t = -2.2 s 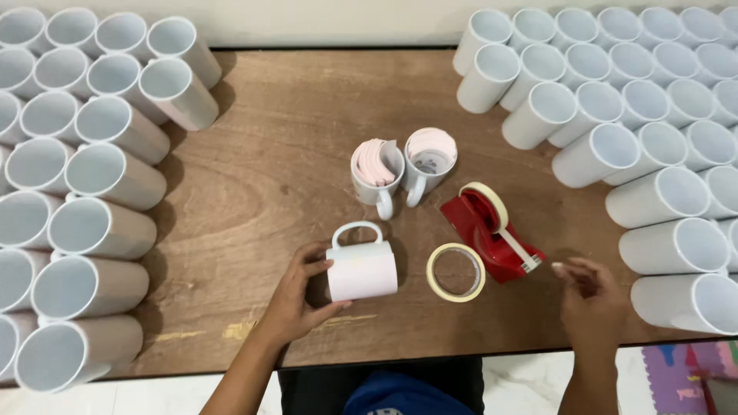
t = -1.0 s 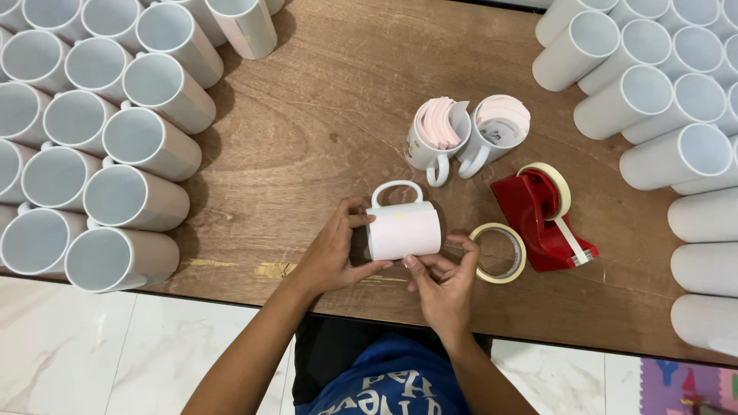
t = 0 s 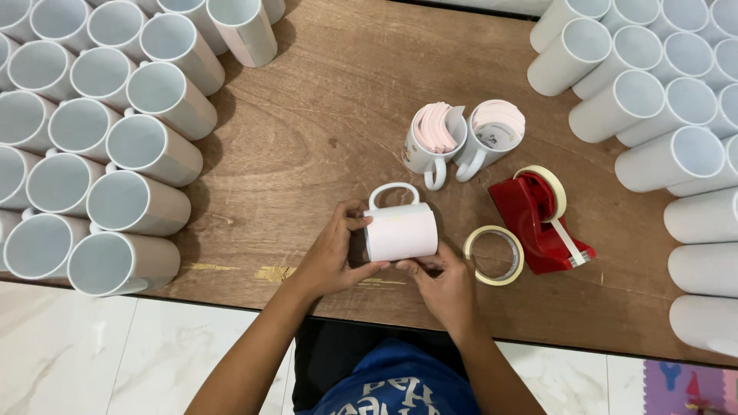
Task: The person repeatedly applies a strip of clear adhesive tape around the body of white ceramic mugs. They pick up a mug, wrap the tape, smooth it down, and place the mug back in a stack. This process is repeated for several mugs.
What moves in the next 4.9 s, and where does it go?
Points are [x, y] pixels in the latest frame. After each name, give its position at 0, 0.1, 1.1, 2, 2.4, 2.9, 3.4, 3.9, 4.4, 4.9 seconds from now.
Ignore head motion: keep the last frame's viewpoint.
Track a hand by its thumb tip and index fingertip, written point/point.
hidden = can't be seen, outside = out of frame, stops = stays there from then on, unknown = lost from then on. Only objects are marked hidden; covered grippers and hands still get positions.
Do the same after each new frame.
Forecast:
white ceramic mug: [401, 232] [400, 234] [410, 251] stops
pale pink printed paper sheet: hidden hidden hidden hidden hidden [524, 110] [424, 236] [414, 247] stops
left hand: [387, 264]/[370, 224] [388, 267]/[371, 226] [408, 293]/[394, 244] [399, 250]/[366, 212] [404, 254]/[373, 223] [404, 254]/[371, 222] [384, 252]/[373, 228] [398, 259]/[393, 234] [400, 267]/[386, 236] [410, 275]/[384, 234]
right hand: [403, 263]/[421, 247] [404, 259]/[420, 246] [430, 273]/[442, 268] [476, 190]/[490, 187] [501, 141]/[518, 110] [540, 99]/[551, 100] [395, 274]/[400, 254] [427, 257]/[424, 249] [422, 263]/[422, 237] [421, 262]/[421, 238]

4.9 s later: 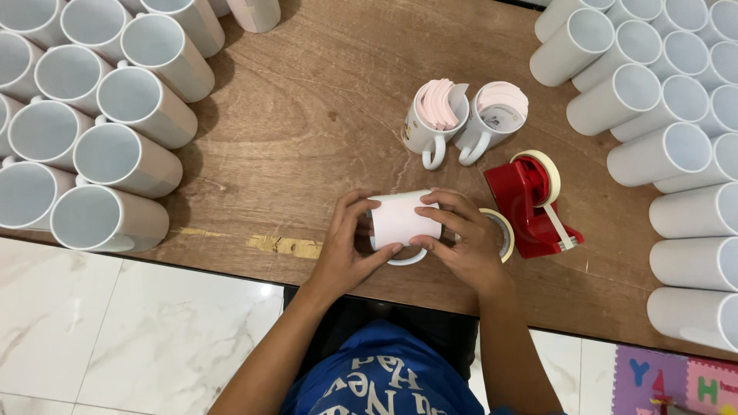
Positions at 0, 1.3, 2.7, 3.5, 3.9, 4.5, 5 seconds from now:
small strip of adhesive tape: hidden hidden hidden [572, 249] [580, 250] [438, 184] [399, 195]
right hand: [413, 236]/[416, 211] [413, 236]/[418, 210] [566, 229]/[563, 239] [574, 258]/[597, 252] [581, 254]/[593, 242] [444, 194]/[440, 188] [396, 197]/[397, 188]

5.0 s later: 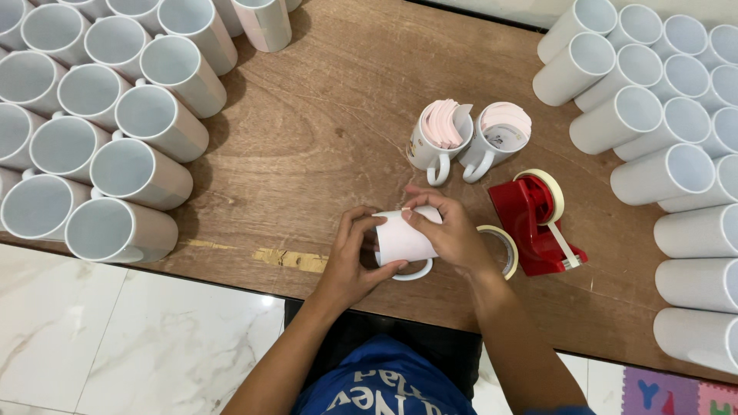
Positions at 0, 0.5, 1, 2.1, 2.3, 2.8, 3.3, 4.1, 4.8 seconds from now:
small strip of adhesive tape: hidden hidden hidden hidden hidden hidden [564, 241] [585, 261] [578, 270]
right hand: [403, 213]/[403, 204] [400, 209]/[399, 196] [407, 212]/[402, 208] [393, 246]/[415, 230] [412, 233]/[431, 206] [605, 255]/[601, 244] [571, 249]/[565, 247] [590, 264]/[584, 257] [575, 273]/[601, 286]

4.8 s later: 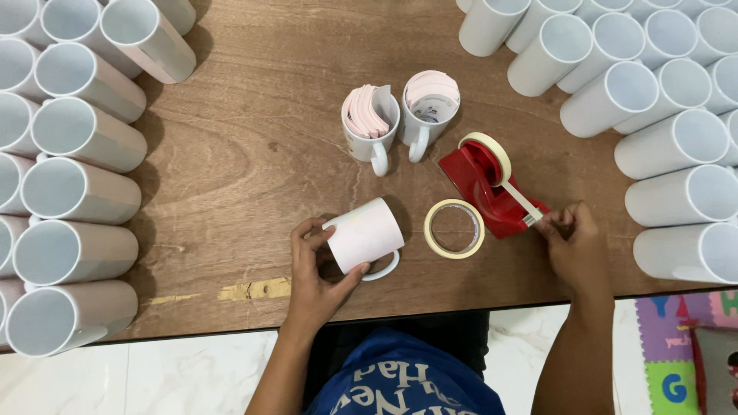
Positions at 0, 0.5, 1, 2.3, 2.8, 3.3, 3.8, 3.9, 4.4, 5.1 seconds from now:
small strip of adhesive tape: [543, 219] [522, 238] [414, 280] [381, 281] [379, 280] [383, 268] [373, 257] [375, 256] [376, 253] hidden
right hand: [542, 223]/[568, 230] [515, 239]/[524, 240] [416, 277]/[414, 283] [378, 278]/[378, 276] [378, 278]/[377, 273] [384, 270]/[385, 262] [371, 257]/[403, 241] [371, 258]/[403, 236] [376, 252]/[409, 227] [377, 254]/[394, 241]

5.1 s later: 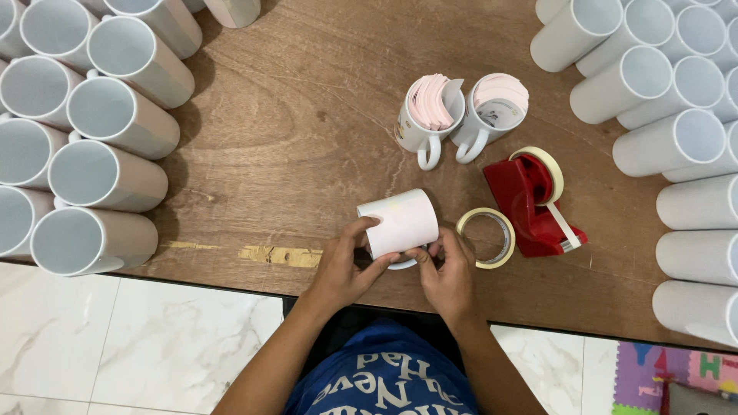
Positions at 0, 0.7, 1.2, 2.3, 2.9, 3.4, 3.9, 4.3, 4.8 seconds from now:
white ceramic mug: [398, 224] [394, 237] [386, 245] [198, 28] [205, 29] stops
white ceramic mug: [620, 83] [620, 83] [620, 83] [620, 83] [620, 83] [620, 83] [636, 84] [623, 88] [584, 241]
pale pink printed paper sheet: [400, 226] [408, 244] hidden hidden [220, 52] stops
left hand: [391, 258]/[375, 221] [386, 270]/[396, 237] [358, 268]/[374, 259] [266, 168]/[237, 133] [270, 170]/[245, 141] [434, 233]/[434, 209] [545, 239]/[547, 206] [568, 251]/[562, 206] [555, 244]/[605, 192]
right hand: [408, 248]/[427, 239] [428, 271]/[468, 213] [382, 282]/[395, 207] [197, 66]/outside [224, 112]/[249, 48] [428, 218]/[433, 187] [606, 121]/[648, 79] [616, 111]/[620, 111] [665, 264]/[649, 225]

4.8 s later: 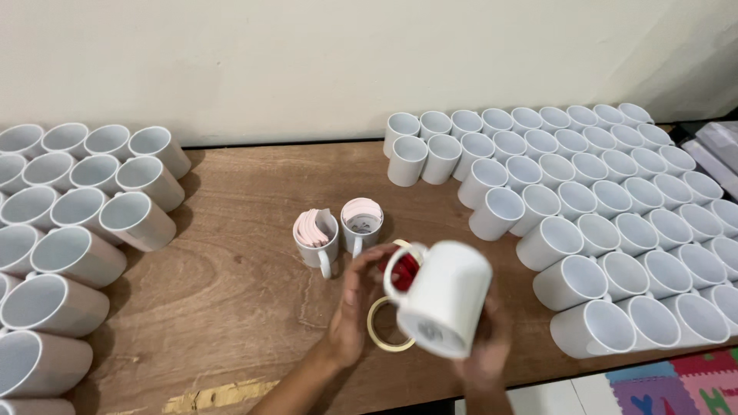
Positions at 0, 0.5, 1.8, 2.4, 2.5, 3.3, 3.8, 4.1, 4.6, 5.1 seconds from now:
white ceramic mug: [444, 297] [369, 363] [333, 320] [328, 309] stops
pale pink printed paper sheet: hidden hidden hidden hidden hidden [313, 223] [338, 223] [321, 303] [320, 301] [323, 308]
left hand: [349, 295]/[382, 256] [330, 321]/[329, 326] [328, 326]/[316, 292] [322, 315]/[309, 287] [321, 313]/[309, 288] [316, 312]/[308, 287] [307, 308]/[309, 289] [305, 307]/[305, 284] [312, 311]/[305, 283] [305, 329]/[301, 292]
right hand: [489, 296]/[473, 271] [409, 391]/[396, 336] [343, 365]/[378, 309] [340, 264]/[342, 252] [329, 247]/[330, 228] [312, 240]/[309, 224] [353, 228]/[382, 215] [315, 292]/[314, 265] [326, 323]/[326, 293] [335, 330]/[330, 300]

